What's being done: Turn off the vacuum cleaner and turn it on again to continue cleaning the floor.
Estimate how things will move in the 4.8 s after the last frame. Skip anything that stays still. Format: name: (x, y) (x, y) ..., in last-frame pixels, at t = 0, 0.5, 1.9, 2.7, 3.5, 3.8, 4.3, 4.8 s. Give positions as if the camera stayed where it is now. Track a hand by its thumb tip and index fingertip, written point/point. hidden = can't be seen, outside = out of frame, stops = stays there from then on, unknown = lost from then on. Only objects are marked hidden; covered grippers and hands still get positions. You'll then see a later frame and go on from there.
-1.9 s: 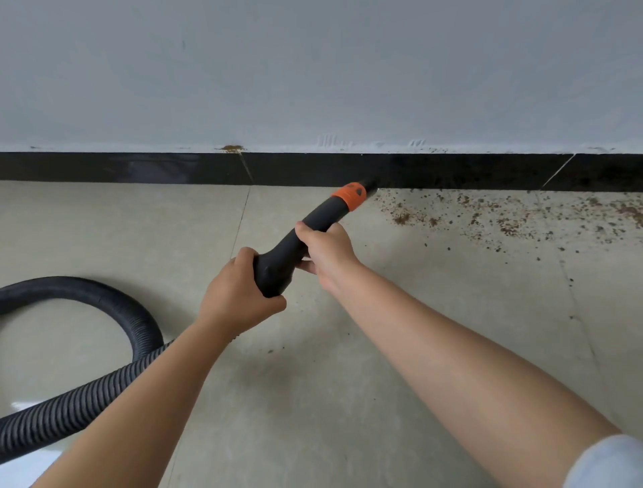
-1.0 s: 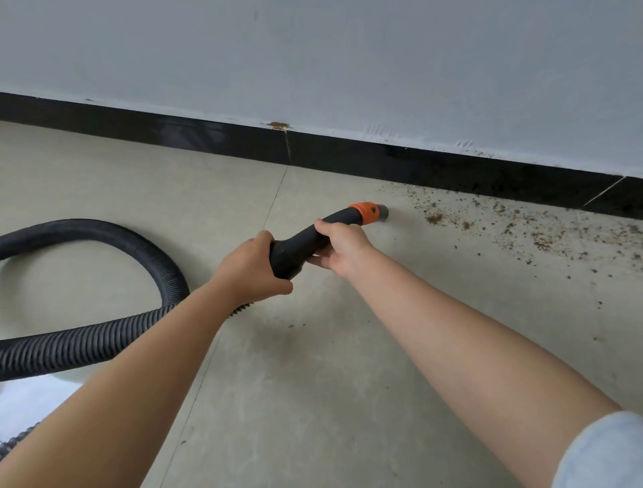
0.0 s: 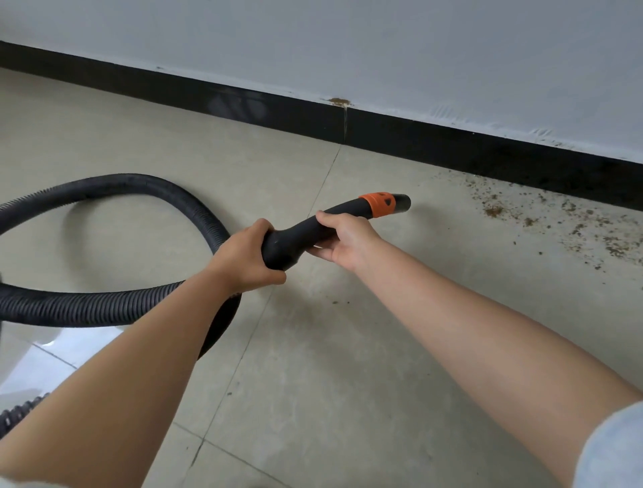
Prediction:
black vacuum hose with orange-collared nozzle: (323, 224) (354, 234) (417, 195) (405, 184) (461, 196) (497, 200) (532, 204) (337, 186)
left hand: (287, 273)/(274, 243) (310, 275)/(307, 245) (397, 245)/(379, 221) (375, 245)/(362, 223) (433, 246)/(418, 220) (459, 247)/(447, 223) (490, 255)/(478, 227) (329, 229)/(301, 218)
right hand: (309, 217)/(321, 219) (341, 226)/(345, 229) (412, 187)/(417, 195) (398, 182)/(402, 194) (452, 189)/(456, 200) (483, 194)/(490, 204) (521, 199)/(525, 208) (326, 183)/(337, 190)

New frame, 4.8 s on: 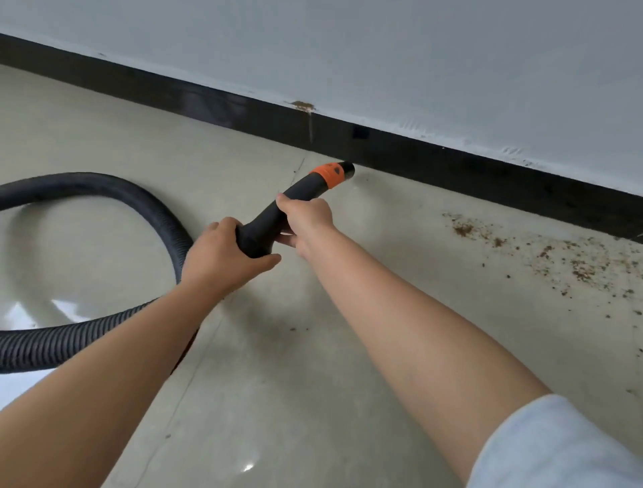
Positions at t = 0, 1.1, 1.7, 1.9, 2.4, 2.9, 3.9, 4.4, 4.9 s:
black vacuum hose with orange-collared nozzle: (286, 202) (297, 195) (373, 205) (382, 202) (373, 206) (431, 209) (561, 236) (403, 225) (349, 218)
left hand: (275, 251)/(244, 238) (274, 241)/(257, 225) (343, 250)/(326, 234) (353, 253)/(334, 239) (344, 254)/(326, 238) (397, 255)/(378, 238) (517, 282)/(496, 255) (354, 272)/(345, 251) (306, 264)/(295, 244)
right hand: (274, 199)/(289, 206) (287, 186)/(303, 196) (360, 196)/(370, 208) (370, 196)/(378, 208) (364, 199)/(372, 210) (419, 204)/(425, 213) (548, 231)/(549, 236) (384, 221)/(391, 228) (334, 213)/(345, 218)

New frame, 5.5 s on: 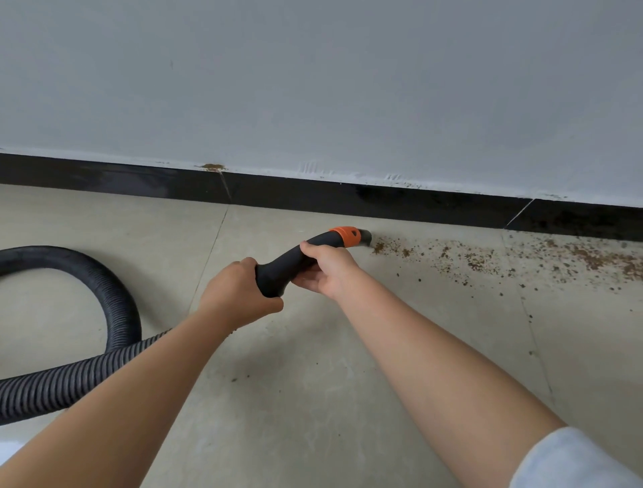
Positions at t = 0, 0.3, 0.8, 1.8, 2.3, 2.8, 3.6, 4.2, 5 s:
black vacuum hose with orange-collared nozzle: (308, 251) (333, 249) (325, 234) (377, 255) (345, 261) (317, 278) (385, 254) (434, 255) (421, 250)
left hand: (276, 300)/(258, 283) (302, 294)/(284, 277) (294, 291)/(278, 272) (343, 298)/(329, 280) (304, 311)/(297, 289) (273, 326)/(269, 302) (362, 298)/(341, 287) (405, 297)/(385, 281) (400, 301)/(378, 276)
right hand: (293, 249)/(305, 253) (319, 246)/(329, 251) (309, 237)/(320, 240) (366, 252)/(367, 256) (329, 258)/(335, 263) (301, 273)/(307, 278) (376, 250)/(378, 259) (422, 253)/(421, 261) (408, 247)/(411, 254)

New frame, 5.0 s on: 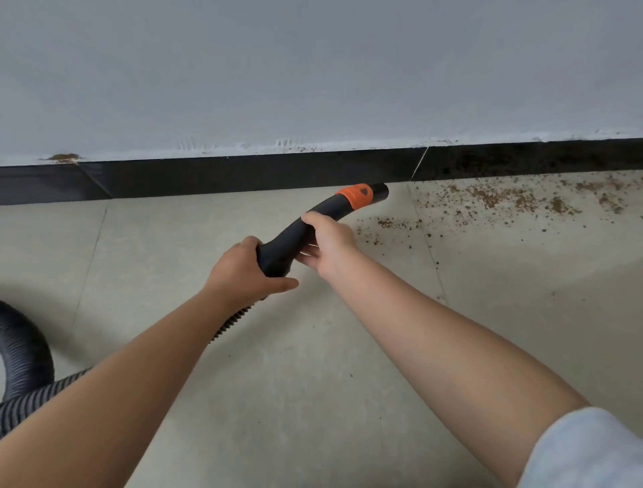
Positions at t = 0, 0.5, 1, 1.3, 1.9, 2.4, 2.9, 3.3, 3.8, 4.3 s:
black vacuum hose with orange-collared nozzle: (310, 221) (274, 247) (348, 235) (354, 233) (270, 258) (276, 262) (346, 252) (370, 228) (358, 270) (397, 247)
left hand: (293, 279)/(268, 257) (244, 302)/(225, 284) (322, 285)/(301, 267) (327, 285)/(306, 267) (230, 316)/(215, 292) (236, 318)/(220, 293) (309, 299)/(292, 277) (342, 274)/(323, 257) (316, 320)/(306, 293) (366, 293)/(346, 274)
right hand: (296, 220)/(307, 226) (259, 245)/(267, 248) (335, 232)/(339, 238) (340, 231)/(345, 237) (250, 258)/(261, 259) (257, 260)/(265, 263) (337, 246)/(338, 252) (363, 221)/(365, 232) (350, 262)/(350, 267) (391, 236)/(387, 246)

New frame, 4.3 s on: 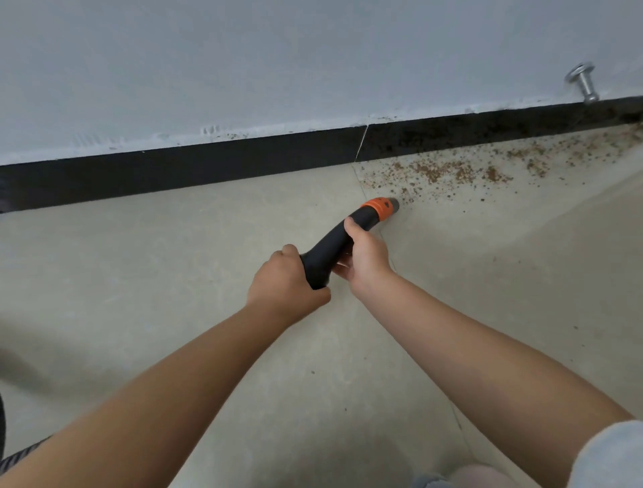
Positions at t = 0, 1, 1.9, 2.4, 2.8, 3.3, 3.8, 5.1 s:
black vacuum hose with orange-collared nozzle: (347, 230) (218, 241) (317, 196) (360, 188) (292, 194) (321, 184) (371, 169) (68, 252)
left hand: (321, 283)/(298, 266) (186, 311)/(162, 287) (299, 249)/(277, 234) (346, 237)/(322, 225) (274, 251)/(249, 239) (303, 232)/(281, 219) (353, 214)/(332, 201) (9, 342)/outside
right hand: (340, 220)/(338, 231) (201, 242)/(214, 244) (312, 189)/(312, 201) (354, 185)/(352, 197) (283, 197)/(285, 204) (314, 182)/(314, 187) (364, 168)/(363, 173) (21, 268)/(62, 263)

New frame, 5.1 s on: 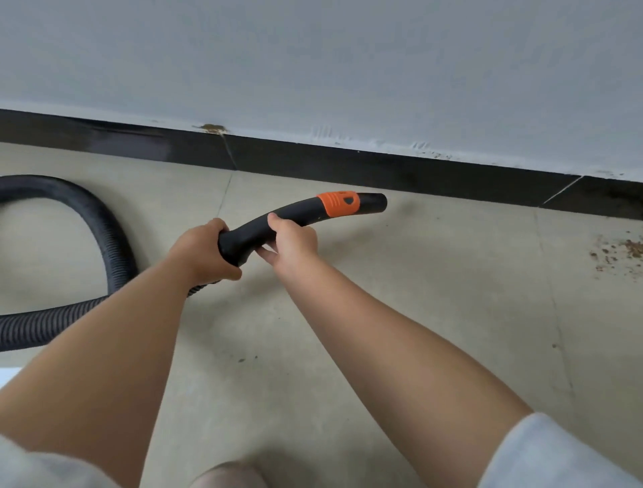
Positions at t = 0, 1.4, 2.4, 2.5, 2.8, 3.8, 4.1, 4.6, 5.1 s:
black vacuum hose with orange-collared nozzle: (287, 217) (515, 246) (642, 231) outside outside (562, 232) (489, 239) (519, 228) (635, 234)
left hand: (235, 270)/(231, 244) (472, 297)/(461, 271) (594, 281)/(583, 256) (608, 283)/(594, 259) (634, 283)/(621, 259) (507, 284)/(504, 259) (435, 289)/(433, 266) (479, 286)/(467, 259) (594, 285)/(577, 252)
right hand: (262, 220)/(276, 224) (505, 243)/(504, 251) (640, 224)/(618, 232) outside/(629, 232) outside (556, 222)/(547, 234) (480, 233)/(475, 241) (512, 220)/(504, 230) (623, 225)/(605, 233)

